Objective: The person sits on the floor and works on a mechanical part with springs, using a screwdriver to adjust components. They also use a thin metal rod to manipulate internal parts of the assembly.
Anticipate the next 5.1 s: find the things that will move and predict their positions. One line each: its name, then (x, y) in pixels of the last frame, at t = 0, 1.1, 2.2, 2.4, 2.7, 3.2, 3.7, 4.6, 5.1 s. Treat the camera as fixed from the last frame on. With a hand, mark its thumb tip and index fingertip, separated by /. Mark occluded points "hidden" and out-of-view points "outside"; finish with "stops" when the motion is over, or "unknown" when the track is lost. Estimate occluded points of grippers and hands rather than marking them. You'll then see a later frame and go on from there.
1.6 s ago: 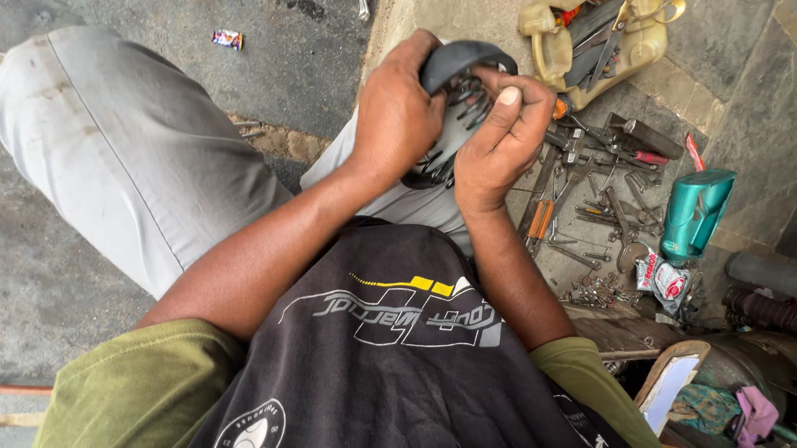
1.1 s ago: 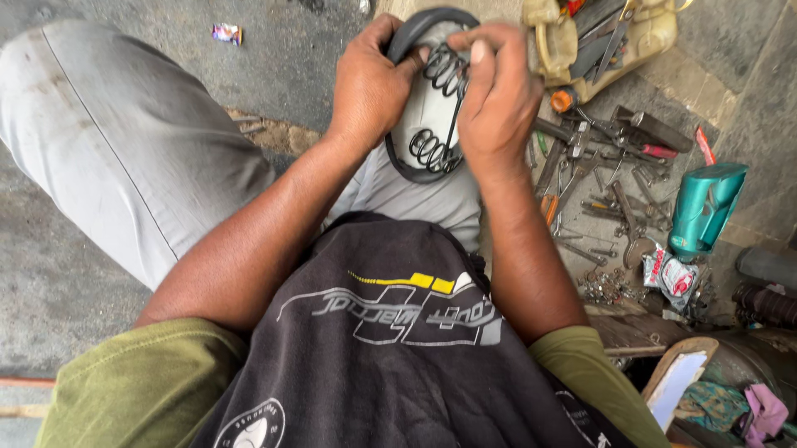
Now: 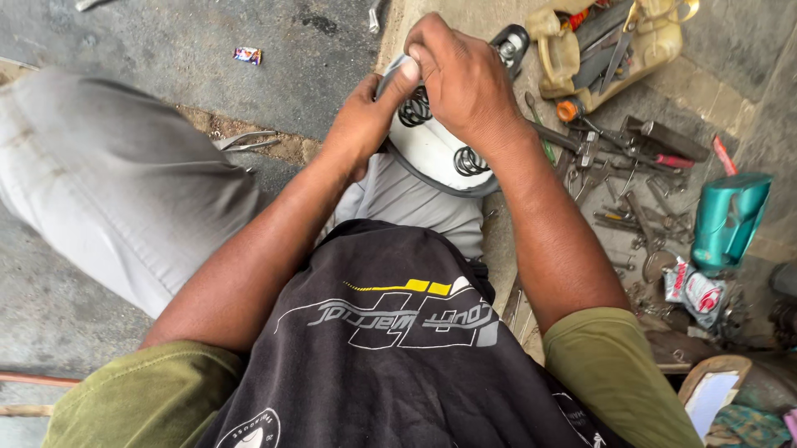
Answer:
bicycle saddle with springs: (446, 134) (557, 123) (32, 122) (13, 129) outside outside stops
thin bent metal rod: hidden hidden hidden outside (19, 3) (91, 12) (84, 8) outside outside
small metal nut: hidden hidden hidden hidden hidden hidden hidden (150, 108) (168, 108)
left hand: (414, 78)/(400, 79) (367, 130)/(371, 140) (93, 133)/(124, 127) (113, 129)/(134, 135) (136, 136)/(156, 163) (94, 153)/(125, 176) (137, 117)/(158, 109) (150, 118)/(143, 88) (169, 115)/(144, 87)
right hand: (419, 42)/(423, 40) (512, 93)/(476, 83) (249, 39)/(243, 15) (213, 73)/(209, 59) (76, 27)/(79, 12) (120, 26)/(115, 3) (166, 82)/(150, 77) (144, 19)/(142, 20) (144, 83)/(146, 77)

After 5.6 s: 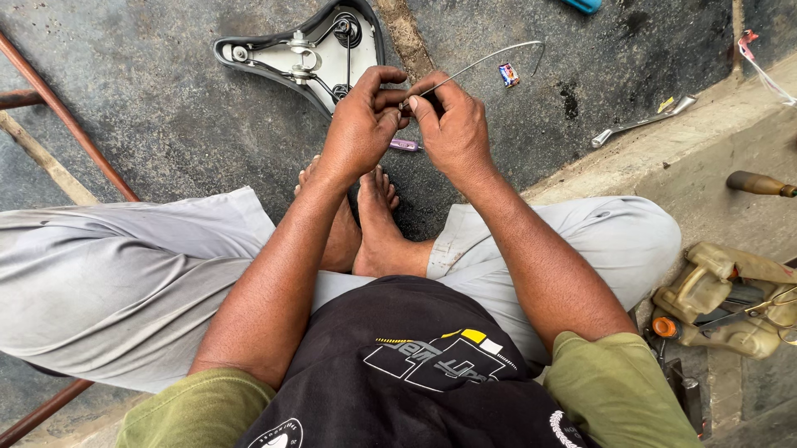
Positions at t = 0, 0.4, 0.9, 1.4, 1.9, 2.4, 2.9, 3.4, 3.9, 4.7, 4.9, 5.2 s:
bicycle saddle with springs: (314, 55) (314, 55) (314, 55) (314, 55) (314, 55) (314, 55) (404, 77) (479, 96) (756, 276) (680, 255) (662, 253) (634, 249)
thin bent metal rod: (483, 59) (486, 71) (491, 65) (490, 39) (509, 30) (493, 39) (468, 52) (633, 65) (748, 305) (748, 333) (744, 298) (731, 272)
small metal nut: (401, 108) (402, 100) (419, 92) (440, 67) hidden hidden hidden hidden hidden (667, 273) (642, 252) (615, 244)
left hand: (392, 111)/(398, 75) (387, 102)/(386, 60) (370, 49)/outside (403, 55)/(388, 23) (428, 65)/(423, 50) (430, 67)/(423, 52) unknown
right hand: (415, 99)/(416, 94) (422, 92)/(419, 89) (443, 81)/(439, 77) (465, 58)/(457, 54) (478, 40)/(471, 40) (449, 50)/(447, 48) (412, 89)/(411, 86) (555, 86)/(559, 80) (694, 266)/(696, 262) (675, 275)/(691, 276) (649, 258)/(658, 257) (626, 243)/(638, 242)

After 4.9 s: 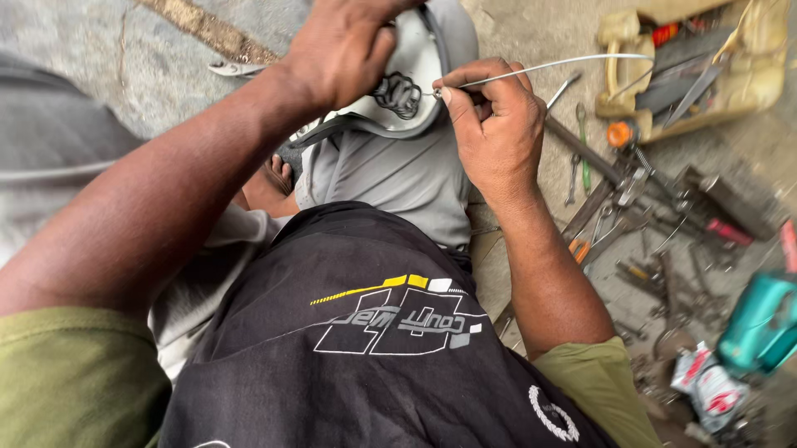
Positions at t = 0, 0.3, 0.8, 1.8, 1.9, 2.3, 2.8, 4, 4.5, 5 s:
bicycle saddle with springs: (397, 66) (342, 94) (332, 99) (312, 106) (314, 107) (315, 110) (321, 109) (333, 108) (339, 109) (370, 97)
thin bent metal rod: (548, 65) (517, 47) (501, 69) (490, 55) (491, 56) (493, 58) (494, 61) (500, 52) (499, 53) (508, 46)
small metal nut: (437, 92) (413, 103) hidden hidden hidden hidden hidden hidden hidden hidden
right hand: (450, 93)/(452, 86) (422, 95)/(429, 85) (414, 99)/(418, 91) (409, 102)/(412, 96) (410, 100)/(415, 95) (412, 101)/(416, 96) (409, 97)/(413, 93) (416, 92)/(420, 87) stops

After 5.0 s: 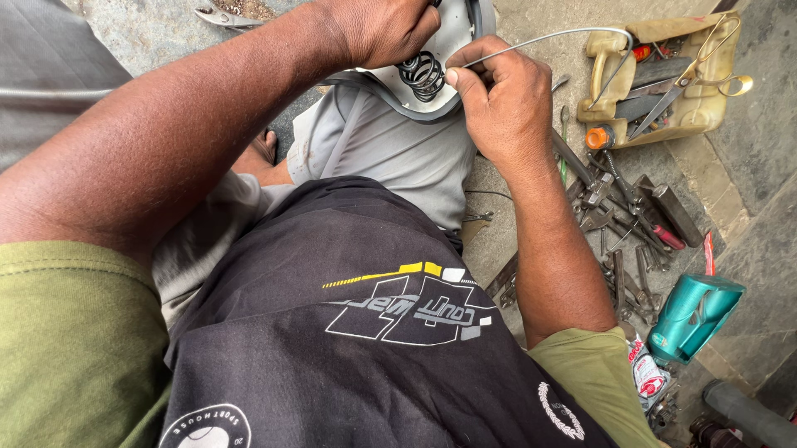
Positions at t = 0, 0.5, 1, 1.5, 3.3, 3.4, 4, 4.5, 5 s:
thin bent metal rod: (548, 36) (553, 32) (556, 33) (553, 33) (541, 44) (529, 46) (523, 58) (516, 70) (511, 78)
left hand: (436, 18)/(416, 15) (427, 27)/(411, 21) (421, 31)/(413, 17) unknown
right hand: (451, 70)/(456, 67) (456, 66)/(459, 64) (459, 64)/(462, 62) (458, 60)/(463, 59) (453, 60)/(468, 57) (458, 72)/(473, 65) (458, 70)/(469, 73) (451, 85)/(466, 83) (453, 78)/(465, 84)

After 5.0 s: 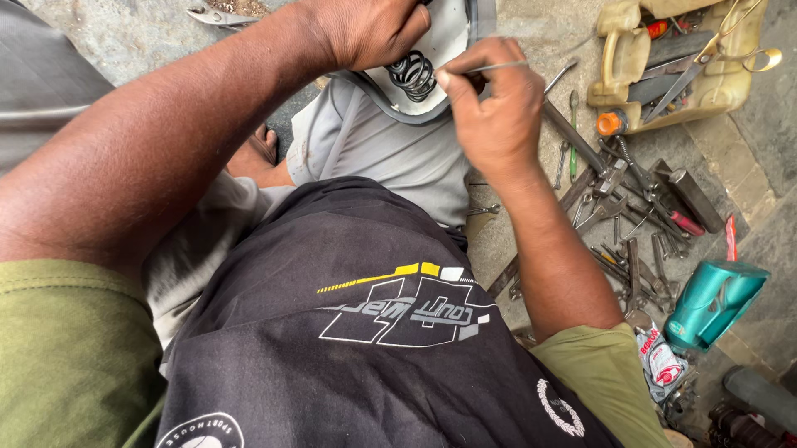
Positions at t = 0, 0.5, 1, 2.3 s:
bicycle saddle with springs: (410, 57) (408, 58) (411, 60) (430, 39)
left hand: (429, 16)/(411, 11) (427, 16)/(414, 9) (427, 19)/(421, 11) (420, 65)/outside
right hand: (443, 69)/(456, 74) (437, 80)/(453, 74) (443, 70)/(455, 73) (486, 222)/(495, 213)

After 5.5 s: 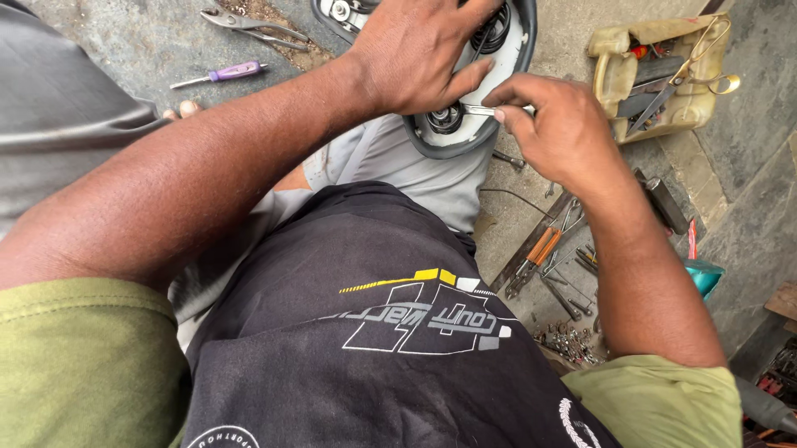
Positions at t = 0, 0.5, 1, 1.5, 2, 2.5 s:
small silver wrench: (488, 112) (477, 118) (467, 188) (481, 112) (477, 118) (485, 133)
right hand: (496, 109)/(492, 99) (484, 119)/(489, 109) (457, 162)/(468, 176) (493, 109)/(502, 97) (483, 112)/(492, 93) (491, 133)/(506, 127)

